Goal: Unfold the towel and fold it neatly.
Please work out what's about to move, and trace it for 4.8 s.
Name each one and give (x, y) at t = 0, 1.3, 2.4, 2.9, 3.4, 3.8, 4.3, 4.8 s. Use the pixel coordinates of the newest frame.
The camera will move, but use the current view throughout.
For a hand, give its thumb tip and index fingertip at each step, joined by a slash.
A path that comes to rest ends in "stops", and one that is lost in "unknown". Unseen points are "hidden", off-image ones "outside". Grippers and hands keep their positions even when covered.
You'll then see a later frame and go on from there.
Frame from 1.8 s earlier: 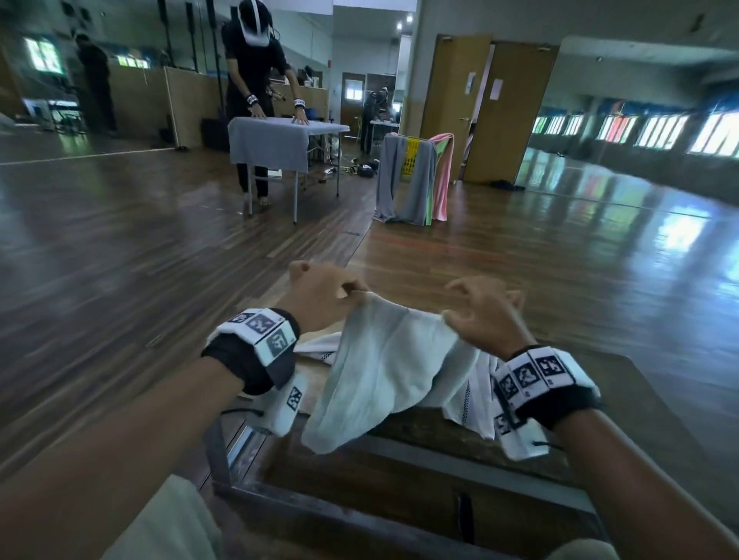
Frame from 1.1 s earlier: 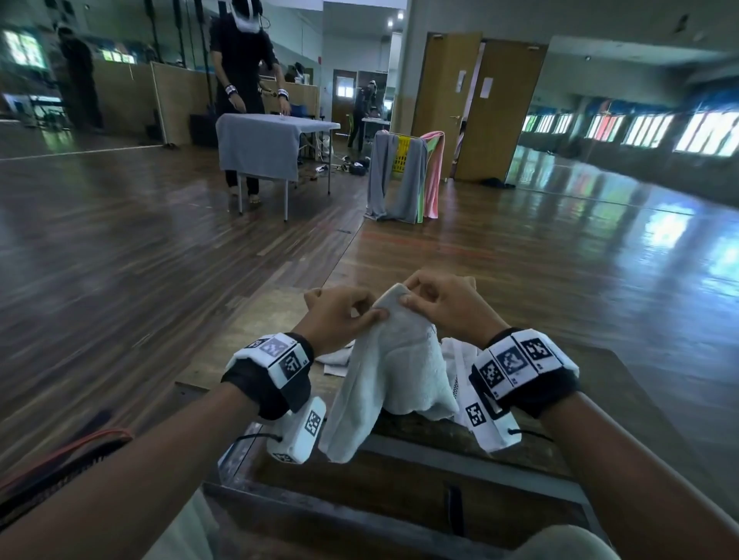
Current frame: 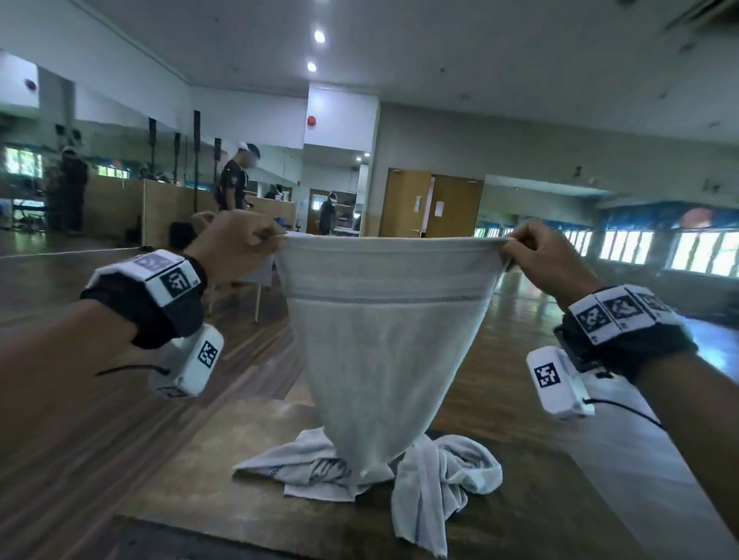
white towel with checkered stripe: (385, 346) (359, 419) (354, 483) (351, 488) (351, 486) (351, 488) (366, 431) (365, 492)
left hand: (283, 241)/(280, 243) (302, 291)/(304, 291) (291, 490)/(289, 501) (274, 531)/(273, 536) (271, 545)/(275, 536) (271, 538)/(269, 536) (282, 407)/(286, 402) (291, 391)/(297, 391)
right hand: (504, 243)/(505, 247) (450, 307)/(450, 305) (427, 508)/(426, 510) outside/(441, 552) outside outside (454, 434)/(452, 431) (461, 420)/(459, 413)

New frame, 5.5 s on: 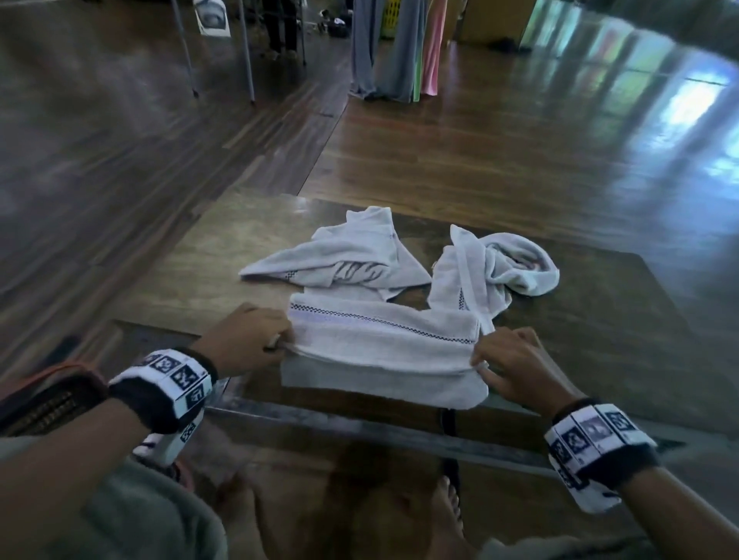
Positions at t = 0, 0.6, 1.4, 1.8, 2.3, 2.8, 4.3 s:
white towel with checkered stripe: (383, 346) (388, 310) (383, 326) (382, 327) (380, 330) (384, 321) (376, 346)
left hand: (285, 352)/(284, 350) (299, 248)/(301, 251) (287, 336)/(288, 333) (284, 334)/(286, 331) (266, 377)/(285, 353) (271, 286)/(275, 283) (364, 346)/(353, 308)
right hand: (484, 377)/(478, 371) (502, 271)/(496, 271) (476, 365)/(471, 356) (487, 355)/(484, 346) (472, 404)/(469, 370) (508, 318)/(499, 306) (459, 333)/(476, 348)

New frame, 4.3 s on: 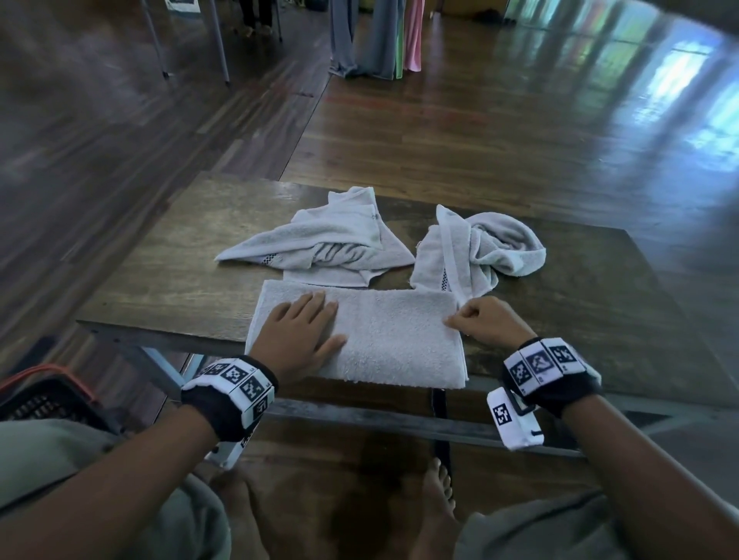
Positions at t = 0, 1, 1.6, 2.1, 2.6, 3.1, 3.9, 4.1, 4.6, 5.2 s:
white towel with checkered stripe: (360, 335) (319, 322) (322, 321) (350, 311) (320, 316) (309, 325) (313, 330) (293, 315) (356, 316) (368, 337)
left hand: (347, 336)/(335, 297) (401, 386)/(401, 342) (413, 387)/(414, 381) (383, 339)/(373, 333) (273, 324)/(267, 334) (255, 327)/(246, 331) (260, 332)/(251, 332) (225, 304)/(217, 299) (306, 256)/(307, 252) (342, 292)/(341, 293)
right hand: (445, 318)/(463, 332) (420, 295)/(419, 290) (424, 305)/(430, 303) (437, 256)/(426, 255) (315, 250)/(313, 247) (293, 269)/(300, 270) (291, 282)/(299, 271) (296, 259)/(298, 248) (399, 265)/(401, 258) (402, 300)/(405, 292)

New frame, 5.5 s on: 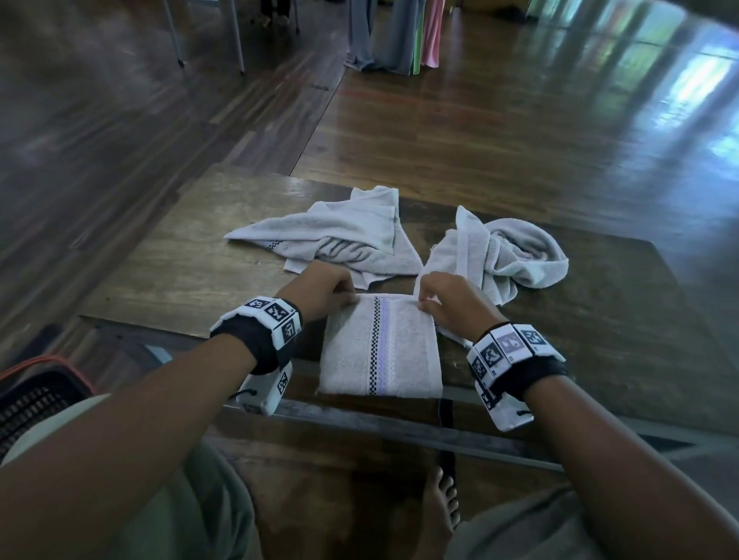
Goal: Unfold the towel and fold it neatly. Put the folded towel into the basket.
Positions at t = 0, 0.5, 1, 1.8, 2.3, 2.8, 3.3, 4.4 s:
white towel with checkered stripe: (381, 345) (383, 340) (389, 343) (384, 343) (383, 345) (378, 350) (312, 299) outside
left hand: (358, 295)/(351, 296) (349, 290)/(348, 292) (382, 331)/(373, 298) (345, 320)/(330, 333) (345, 318)/(334, 323) (338, 323)/(331, 319) (218, 259)/(231, 248) outside
right hand: (421, 303)/(424, 303) (422, 292)/(419, 292) (403, 319)/(414, 295) (422, 320)/(435, 338) (414, 326)/(438, 347) (415, 337)/(409, 333) (385, 250)/(379, 248) outside

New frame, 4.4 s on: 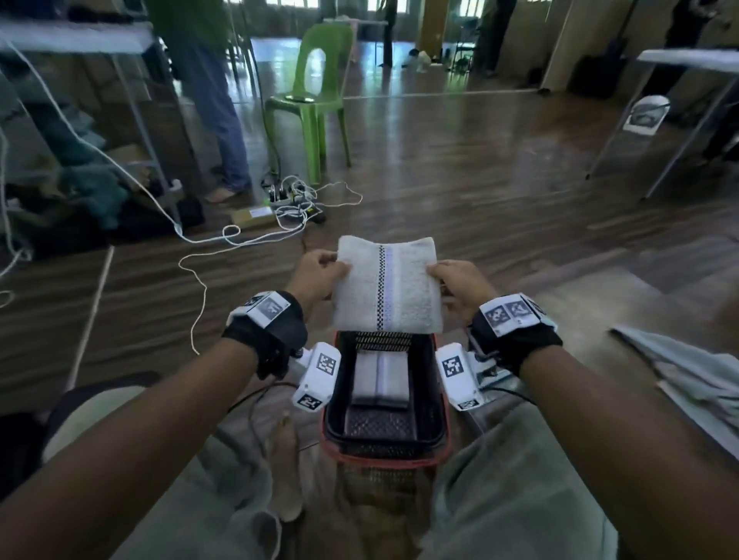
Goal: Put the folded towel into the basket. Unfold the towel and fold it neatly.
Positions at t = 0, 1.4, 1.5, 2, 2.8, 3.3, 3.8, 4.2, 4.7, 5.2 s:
white towel with checkered stripe: (387, 285) (385, 366) (384, 365) (383, 366) (383, 373) (384, 372) (384, 372) hidden hidden hidden
left hand: (347, 262)/(343, 257) (370, 360)/(362, 351) (371, 362)/(362, 351) (361, 360)/(355, 357) (376, 368)/(369, 353) (383, 347)/(371, 355) (474, 239)/(456, 243) (686, 298)/(648, 290) outside outside
right hand: (425, 268)/(419, 272) (399, 357)/(405, 341) (397, 359)/(400, 341) (404, 361)/(408, 363) (390, 370)/(399, 355) (400, 356)/(409, 365) (524, 256)/(536, 271) outside outside outside

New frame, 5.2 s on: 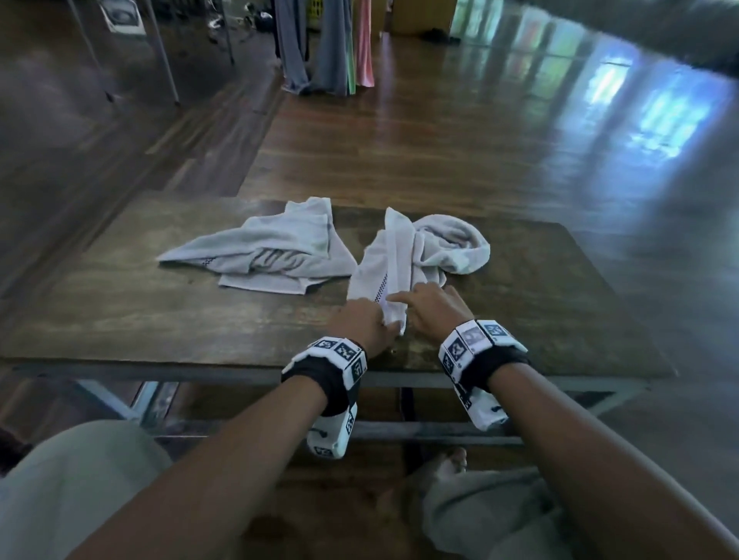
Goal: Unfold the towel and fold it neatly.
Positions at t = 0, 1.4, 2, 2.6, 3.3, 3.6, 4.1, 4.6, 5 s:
white towel with checkered stripe: (416, 256) (379, 336) hidden (338, 321) hidden hidden hidden (315, 132) (300, 253)
left hand: (397, 317)/(375, 332) (297, 264)/(295, 265) (270, 204)/(271, 199) (197, 178)/(197, 178) unknown
right hand: (407, 308)/(389, 295) (355, 281)/(356, 274) (341, 240)/(354, 227) (504, 215)/(500, 210) unknown

